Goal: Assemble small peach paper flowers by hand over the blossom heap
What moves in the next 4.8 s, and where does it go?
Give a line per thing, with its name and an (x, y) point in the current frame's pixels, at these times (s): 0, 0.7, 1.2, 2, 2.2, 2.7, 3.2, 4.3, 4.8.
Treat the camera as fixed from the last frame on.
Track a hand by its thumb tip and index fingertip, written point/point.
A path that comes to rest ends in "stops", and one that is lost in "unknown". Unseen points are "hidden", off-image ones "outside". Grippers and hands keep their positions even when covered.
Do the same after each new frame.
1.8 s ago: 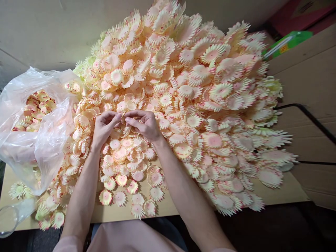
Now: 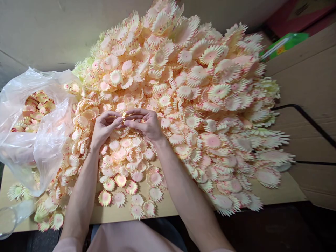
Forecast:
small peach paper flower: (124, 116) (127, 117) (124, 118) (123, 116) (123, 116) (123, 118) (125, 116) (123, 118) (119, 123)
left hand: (123, 119)/(121, 118) (124, 121)/(123, 120) (118, 114)/(117, 119) (119, 117)/(119, 118) (119, 118)/(119, 118) (119, 116)/(119, 118) (121, 119)/(122, 117) (124, 120)/(119, 115) (115, 115)/(110, 113)
right hand: (125, 125)/(126, 116) (126, 123)/(134, 114) (131, 119)/(136, 114) (123, 119)/(130, 118) (123, 119)/(129, 118) (124, 119)/(128, 119) (123, 125)/(125, 120) (123, 122)/(129, 118) (125, 127)/(134, 124)

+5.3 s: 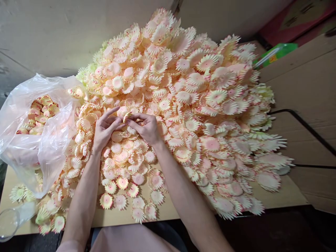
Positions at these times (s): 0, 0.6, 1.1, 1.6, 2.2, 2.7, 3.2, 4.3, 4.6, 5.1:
small peach paper flower: (126, 118) (127, 119) (127, 119) (127, 120) (126, 121) (125, 123) stops
left hand: (121, 123)/(120, 109) (124, 122)/(125, 114) (124, 123)/(126, 118) (125, 123)/(126, 118) (126, 124)/(124, 121) (122, 122)/(120, 124) (120, 121)/(119, 123) stops
right hand: (125, 124)/(126, 121) (125, 123)/(125, 124) (127, 123)/(127, 124) (128, 124)/(127, 124) (127, 124)/(127, 124) (127, 125)/(127, 127) (129, 125)/(130, 128) (125, 127)/(128, 127) (127, 126)/(130, 129) (130, 128)/(133, 130)

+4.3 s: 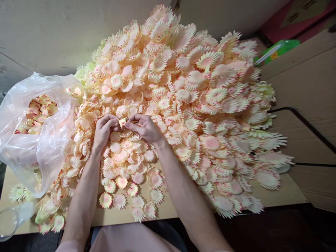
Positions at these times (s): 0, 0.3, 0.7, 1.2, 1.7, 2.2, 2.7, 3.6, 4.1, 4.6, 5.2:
left hand: (118, 120)/(116, 122) (117, 119)/(116, 122) (118, 120)/(116, 121) (117, 120)/(115, 120) (118, 118)/(115, 120) (126, 123)/(119, 121) (114, 114)/(110, 122) (120, 120)/(120, 114) (118, 119)/(121, 121) (120, 122)/(122, 122) (119, 121)/(119, 121)
right hand: (124, 126)/(127, 126) (126, 125)/(129, 128) (128, 127)/(132, 129) (132, 127)/(135, 128) unknown

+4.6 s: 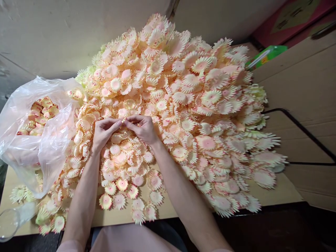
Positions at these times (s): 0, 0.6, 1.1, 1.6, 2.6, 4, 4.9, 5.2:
left hand: (120, 123)/(121, 123) (119, 122)/(119, 122) (120, 123)/(120, 121) (120, 125)/(114, 124) (120, 123)/(117, 116) (124, 125)/(124, 121) stops
right hand: (123, 124)/(123, 123) (123, 125)/(123, 123) (123, 125)/(123, 123) (136, 113)/(140, 128) (127, 123)/(129, 120) (127, 125)/(128, 120) stops

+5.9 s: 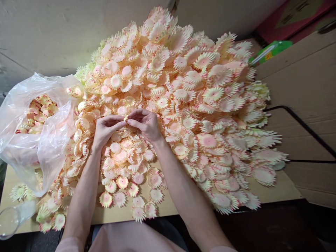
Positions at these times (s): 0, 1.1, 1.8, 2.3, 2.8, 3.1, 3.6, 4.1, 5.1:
left hand: (127, 125)/(124, 120) (124, 121)/(122, 123) (120, 118)/(119, 122) (118, 117)/(118, 121) (123, 121)/(124, 122) (122, 120)/(123, 120) (116, 115)/(116, 118) (118, 120)/(121, 120) (123, 122)/(119, 116)

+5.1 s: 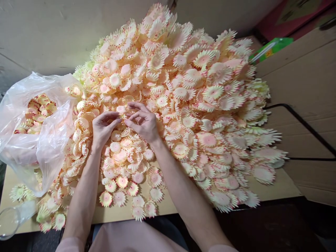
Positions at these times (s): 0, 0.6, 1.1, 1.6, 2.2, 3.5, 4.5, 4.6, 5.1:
left hand: (122, 121)/(118, 115) (122, 120)/(117, 115) (120, 119)/(121, 114) (122, 121)/(120, 116) (123, 119)/(120, 119) (116, 115)/(118, 118) (124, 122)/(122, 122) (127, 126)/(122, 122) (124, 122)/(113, 119)
right hand: (126, 121)/(128, 123) (131, 114)/(133, 118) (126, 119)/(130, 117) (127, 118)/(130, 113) (126, 119)/(131, 116) (134, 119)/(133, 123) (126, 119)/(129, 113) (125, 120)/(128, 117) (128, 113)/(134, 116)

